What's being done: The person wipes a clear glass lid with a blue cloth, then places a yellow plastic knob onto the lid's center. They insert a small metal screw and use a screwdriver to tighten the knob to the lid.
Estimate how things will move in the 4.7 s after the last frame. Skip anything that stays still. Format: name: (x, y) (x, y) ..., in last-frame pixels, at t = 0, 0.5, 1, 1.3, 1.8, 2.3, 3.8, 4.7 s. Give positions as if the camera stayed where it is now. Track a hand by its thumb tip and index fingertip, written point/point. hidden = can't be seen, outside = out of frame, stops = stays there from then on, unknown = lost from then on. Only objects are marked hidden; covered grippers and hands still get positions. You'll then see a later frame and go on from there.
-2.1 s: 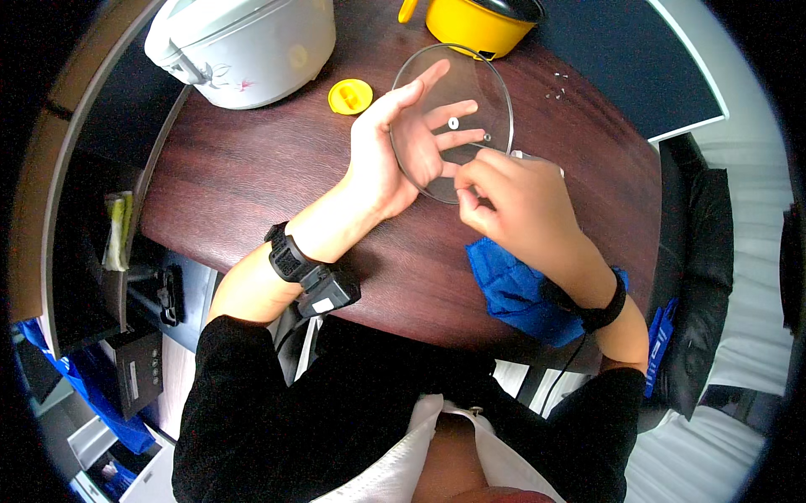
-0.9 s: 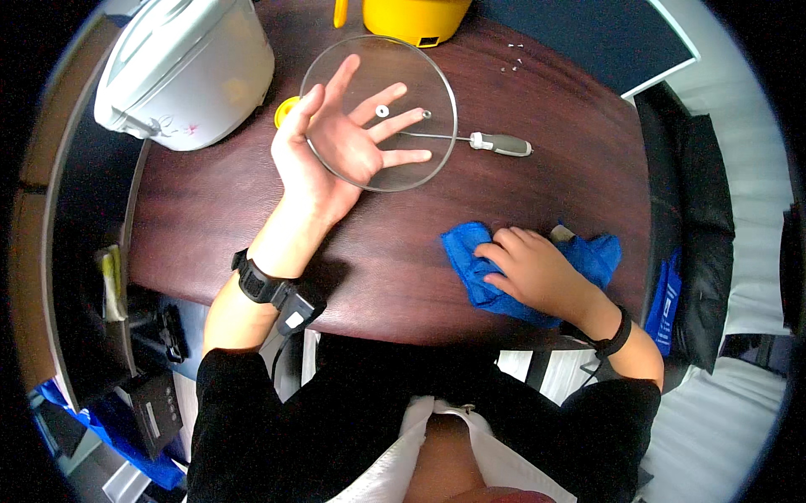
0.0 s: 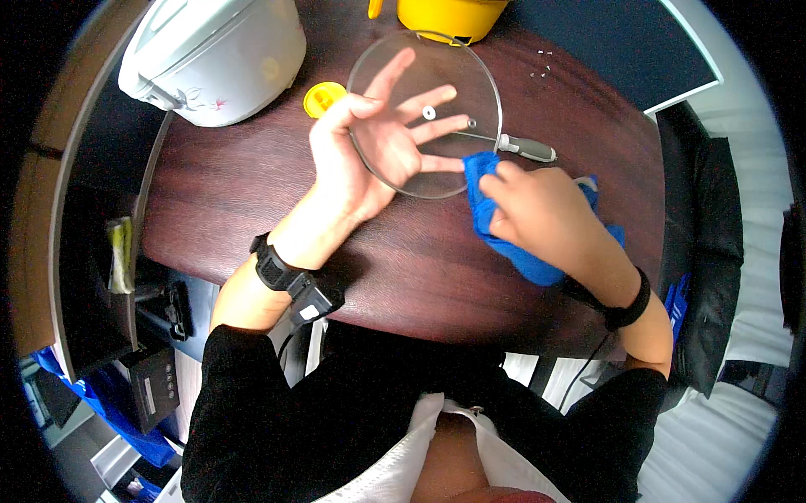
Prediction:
clear glass lid: (426, 114) (425, 115) (429, 117) (445, 110) (428, 112) (423, 173) (444, 126) (425, 120)
blue cloth: (519, 239) (448, 230) (470, 234) (421, 226) (520, 246) (461, 128) (521, 215) (504, 192)
left hand: (373, 92)/(418, 55) (376, 105)/(416, 64) (378, 91)/(422, 62) (380, 84)/(433, 78) (366, 68)/(421, 52) (408, 92)/(457, 89) (391, 123)/(440, 63) (358, 75)/(436, 68)
right hand: (493, 215)/(494, 193) (410, 214)/(424, 191) (447, 203)/(446, 155) (391, 188)/(387, 139) (513, 213)/(498, 191) (452, 115)/(451, 92) (502, 112)/(509, 98) (467, 72)/(475, 59)

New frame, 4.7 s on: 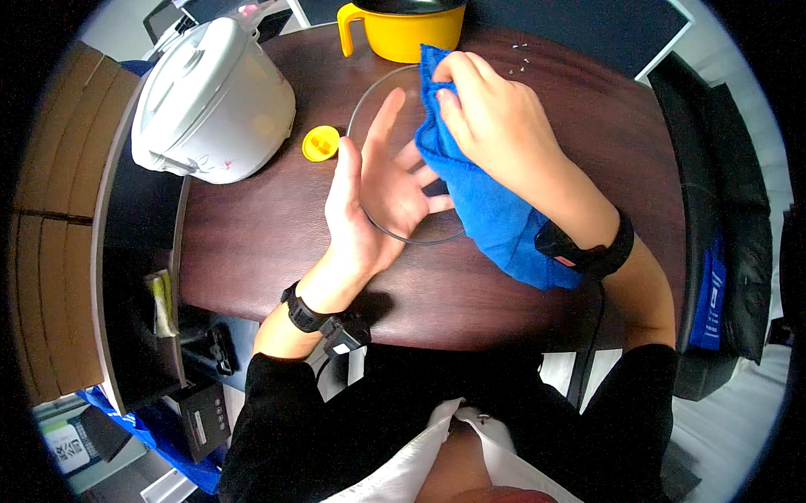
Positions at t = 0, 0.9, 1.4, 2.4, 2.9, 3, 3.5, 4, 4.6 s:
clear glass lid: (405, 153) (442, 168) (448, 139) (451, 177) (446, 130) (452, 113) (407, 144) (432, 155) (466, 150)
blue cloth: (491, 207) (526, 235) (496, 197) (530, 229) (438, 262) (443, 255) (511, 237) (513, 219) (523, 211)
left hand: (330, 131)/(409, 98) (369, 138)/(429, 99) (349, 132)/(425, 106) (377, 131)/(443, 115) (353, 130)/(424, 108) (342, 133)/(413, 113) (318, 143)/(368, 76) (338, 133)/(405, 85) (442, 260)/(448, 141)
right hand: (437, 95)/(441, 81) (502, 152)/(502, 138) (399, 225)/(399, 209) (495, 127)/(496, 112) (384, 187)/(389, 172) (387, 154)/(392, 137) (500, 132)/(506, 120) (525, 107)/(508, 107) (530, 110)/(523, 98)

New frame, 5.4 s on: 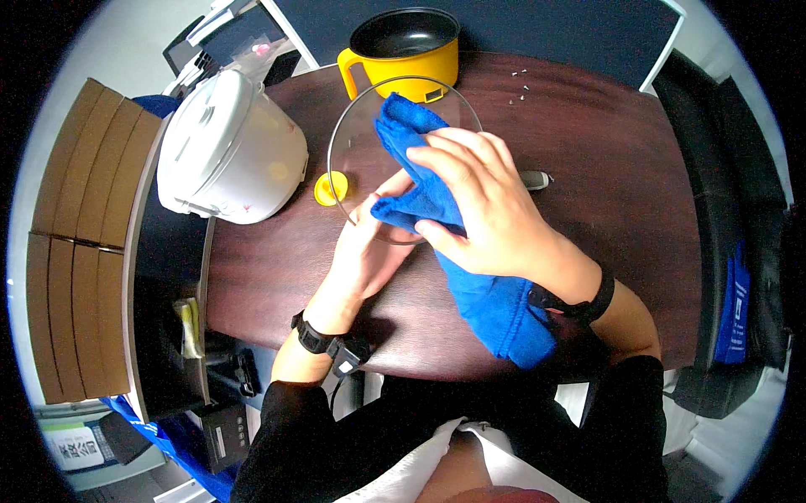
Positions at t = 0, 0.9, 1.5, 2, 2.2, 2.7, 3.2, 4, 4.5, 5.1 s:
clear glass lid: (375, 153) (399, 189) (411, 222) (434, 136) (397, 203) (411, 181) (422, 136) (407, 161) (421, 171) (423, 235)
blue cloth: (472, 258) (451, 234) (462, 234) (433, 273) (448, 259) (490, 258) (431, 290) (456, 302) (491, 261) (465, 255)
left hand: (372, 201)/(421, 170) (430, 249)/(455, 187) (435, 274)/(470, 223) (424, 252)/(433, 218) (431, 266)/(459, 214) (384, 212)/(426, 162) (324, 184)/(386, 161) (313, 166)/(412, 148) (330, 168)/(427, 160) (432, 227)/(451, 204)
right hand: (431, 213)/(416, 150) (426, 145)/(394, 107) (421, 166)/(445, 112) (406, 237)/(384, 196) (411, 170)/(394, 130) (491, 177)/(489, 137) (374, 217)/(368, 192) (437, 264)/(424, 242) (489, 173)/(486, 148) (401, 187)/(383, 161)

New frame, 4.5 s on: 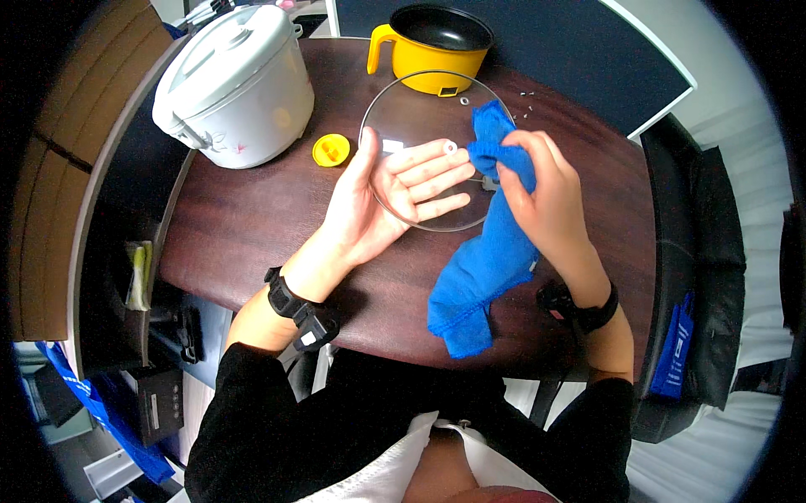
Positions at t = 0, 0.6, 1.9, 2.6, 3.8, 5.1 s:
clear glass lid: (443, 150) (428, 210) (451, 188) (450, 161) (430, 170) (427, 141)
blue cloth: (489, 245) (474, 232) (504, 232) (460, 295) (449, 264) (478, 228)
left hand: (358, 122)/(449, 142) (441, 203)/(459, 187) (438, 196)/(460, 185) (414, 152)/(454, 172) (360, 139)/(438, 155) (412, 169)/(438, 146)
right hand: (503, 168)/(508, 145) (427, 158)/(419, 128) (504, 149)/(498, 129) (420, 247)/(411, 223) (420, 213)/(405, 176) (495, 139)/(488, 112)

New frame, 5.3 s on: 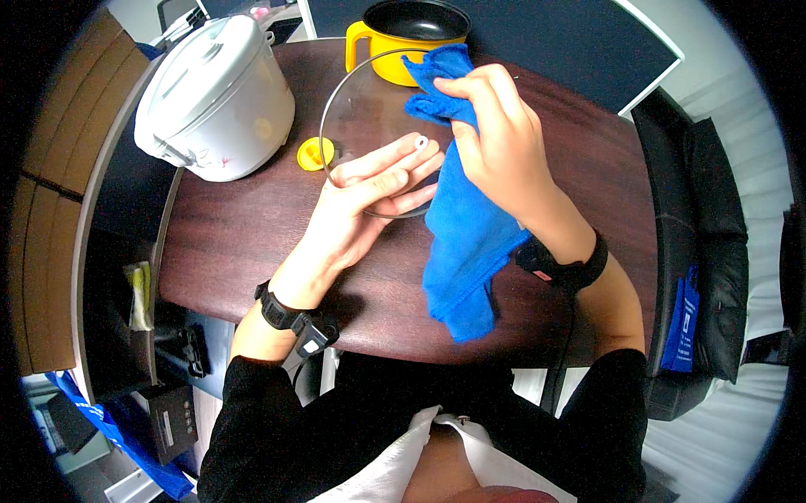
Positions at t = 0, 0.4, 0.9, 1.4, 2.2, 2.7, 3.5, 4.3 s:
clear glass lid: (405, 135) (415, 208) (402, 195) (408, 146) (400, 143) (408, 146) (413, 158) (369, 119)
blue cloth: (469, 214) (457, 245) (451, 244) (469, 249) (467, 214) (485, 219) (497, 234) (543, 288)
left hand: (403, 171)/(421, 143) (421, 209)/(434, 186) (420, 196)/(427, 173) (393, 172)/(412, 147) (378, 168)/(400, 137) (386, 179)/(408, 146) (397, 179)/(418, 154) (339, 138)/(357, 107)
right hand: (455, 120)/(442, 87) (389, 181)/(378, 152) (402, 167)/(389, 145) (463, 198)/(446, 168) (450, 121)/(446, 93) (478, 123)/(477, 88) (492, 152)/(483, 126) (583, 260)/(566, 231)

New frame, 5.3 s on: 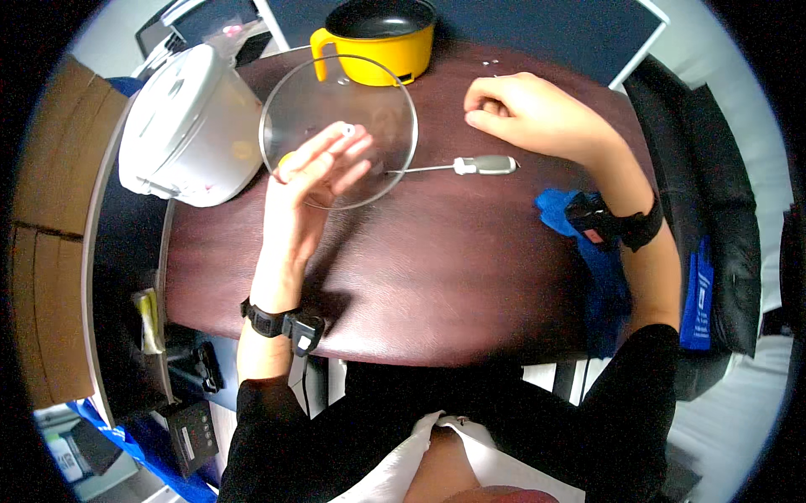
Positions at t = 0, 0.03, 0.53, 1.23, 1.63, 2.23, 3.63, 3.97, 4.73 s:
clear glass lid: (339, 131) (347, 134) (329, 129) (260, 124) (251, 119) (232, 105) (312, 128) (303, 127) (384, 140)
yellow plastic knob: (287, 162) (287, 162) (287, 162) (287, 162) (287, 162) (287, 162) (339, 125) (331, 127) (368, 139)
left hand: (328, 154)/(346, 128) (332, 156)/(350, 130) (315, 155)/(327, 131) (265, 139)/(250, 109) (257, 142)/(243, 110) (253, 131)/(237, 95) (299, 126)/(302, 99) (303, 132)/(300, 103) (359, 189)/(386, 162)
right hand: (467, 119)/(476, 115) (453, 112)/(463, 108) (449, 124)/(448, 116) (459, 144)/(466, 138) (502, 125)/(505, 126) (393, 174)/(385, 151) (343, 95)/(345, 89) (336, 117)/(361, 113) (396, 143)/(386, 120)

